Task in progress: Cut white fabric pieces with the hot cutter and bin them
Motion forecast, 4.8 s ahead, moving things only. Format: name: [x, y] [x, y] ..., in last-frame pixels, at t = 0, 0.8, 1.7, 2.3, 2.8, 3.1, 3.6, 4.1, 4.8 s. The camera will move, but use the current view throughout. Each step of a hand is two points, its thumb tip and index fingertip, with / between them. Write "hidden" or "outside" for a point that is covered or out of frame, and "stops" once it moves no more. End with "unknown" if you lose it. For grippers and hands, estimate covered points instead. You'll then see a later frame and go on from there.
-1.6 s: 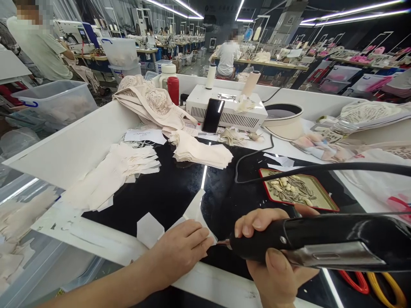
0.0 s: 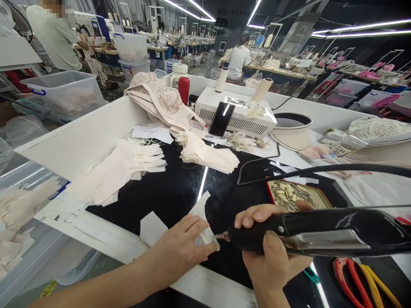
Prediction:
black electric hot cutter: [315, 233] [306, 233] hidden hidden hidden hidden hidden hidden [288, 209]
white fabric piece: [198, 224] [199, 229] [198, 240] [198, 242] [190, 243] [190, 242] [190, 243] stops
left hand: [207, 248]/[217, 244] [209, 266]/[217, 242] [196, 244]/[207, 237] [196, 247]/[207, 236] [192, 220]/[205, 221] [187, 211]/[204, 219] [182, 212]/[198, 221] [177, 215]/[196, 224] [175, 215]/[194, 225]
right hand: [264, 224]/[299, 204] [258, 222]/[289, 200] [252, 214]/[283, 194] [242, 204]/[274, 189] [244, 209]/[273, 190] [245, 211]/[272, 195] [244, 211]/[272, 195] [243, 211]/[270, 191] [241, 211]/[268, 190]

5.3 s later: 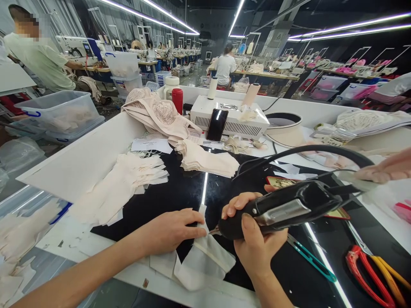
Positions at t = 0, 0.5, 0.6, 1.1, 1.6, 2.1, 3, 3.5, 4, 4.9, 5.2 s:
black electric hot cutter: [279, 210] [277, 202] [276, 201] [308, 199] [374, 201] [363, 206] stops
white fabric piece: [202, 258] [201, 258] [201, 257] [198, 257] [202, 264] [199, 264] [199, 267] [197, 278] [193, 281] [192, 284] [192, 285]
teal thread snips: [310, 257] [310, 257] [310, 257] [310, 257] [301, 249] [294, 243] hidden hidden [231, 267] [227, 268] [226, 268]
left hand: [184, 228]/[205, 236] [183, 227]/[205, 235] [182, 227]/[205, 235] [186, 226]/[204, 232] [217, 249]/[217, 245] [214, 240]/[207, 243] [227, 256]/[220, 253] [231, 263]/[226, 263] [223, 272]/[226, 274] [223, 269]/[217, 277] [221, 270]/[219, 278]
right hand: [241, 209]/[263, 192] [237, 202]/[259, 185] [238, 201]/[260, 184] [238, 198]/[260, 187] [273, 220]/[279, 205] [300, 255]/[292, 241] unknown

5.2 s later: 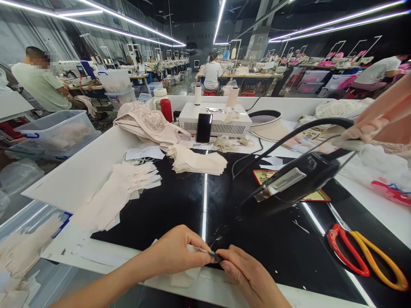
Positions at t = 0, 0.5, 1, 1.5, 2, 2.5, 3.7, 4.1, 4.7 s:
white fabric piece: [186, 275] [186, 278] [187, 280] [187, 281] [186, 269] [183, 259] [180, 225] [184, 227] [188, 226]
teal thread snips: [216, 257] [216, 259] [216, 260] [216, 262] [258, 244] [263, 239] hidden hidden hidden
left hand: [211, 259]/[212, 268] [211, 262]/[213, 269] [213, 264]/[213, 274] [213, 268]/[215, 277] [207, 246]/[206, 253] [204, 232]/[202, 241] [154, 218]/[161, 219] [168, 237]/[171, 207] [168, 237]/[169, 201]
right hand: [223, 260]/[210, 260] [223, 264]/[210, 262] [221, 263]/[211, 266] [221, 264]/[211, 268] [260, 253]/[254, 237] [243, 269]/[235, 249] [201, 234]/[199, 228] unknown

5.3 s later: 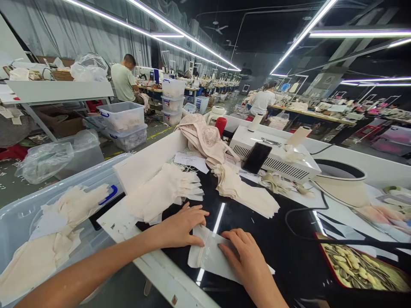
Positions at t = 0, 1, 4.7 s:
white fabric piece: [217, 255] [251, 187] [254, 191]
left hand: [203, 249]/[204, 234] [230, 160]/[226, 161] [230, 234]/[214, 237]
right hand: [221, 242]/[220, 239] [269, 192]/[264, 195] [218, 265]/[203, 246]

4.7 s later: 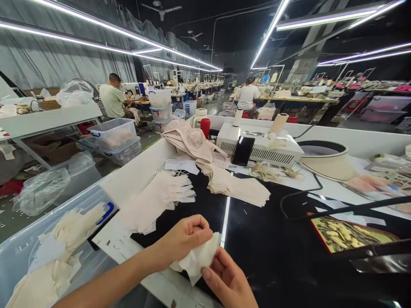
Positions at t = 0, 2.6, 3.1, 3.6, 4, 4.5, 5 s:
black electric hot cutter: [376, 264] [376, 264] [376, 264] [376, 264] outside [372, 250] [359, 248]
white fabric piece: [199, 257] [230, 265] [228, 263] [231, 267] [233, 278] [227, 270] [226, 268]
left hand: [215, 231]/[205, 237] [240, 271]/[248, 276] [240, 268]/[249, 273] [242, 275]/[251, 280] [252, 300]/outside [253, 284]/[267, 291] [256, 287]/[266, 288]
right hand: [207, 263]/[197, 247] outside outside outside [375, 268]/outside [317, 241]/[338, 224] [316, 244]/[327, 224]

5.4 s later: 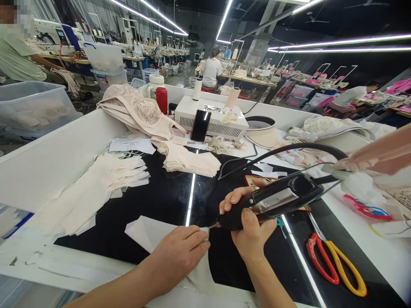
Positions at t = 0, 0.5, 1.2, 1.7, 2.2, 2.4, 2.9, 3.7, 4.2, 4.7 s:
black electric hot cutter: [270, 201] [274, 201] [272, 205] [271, 205] [273, 203] [268, 205] [267, 205] [265, 208] [260, 207] [258, 207]
right hand: [241, 204]/[252, 184] [245, 204]/[255, 183] [241, 209]/[252, 186] [238, 209]/[249, 186] [240, 208]/[250, 186] [237, 208]/[247, 188] [236, 207]/[246, 188] [234, 208]/[242, 189] [230, 209]/[238, 189] [229, 210]/[238, 189]

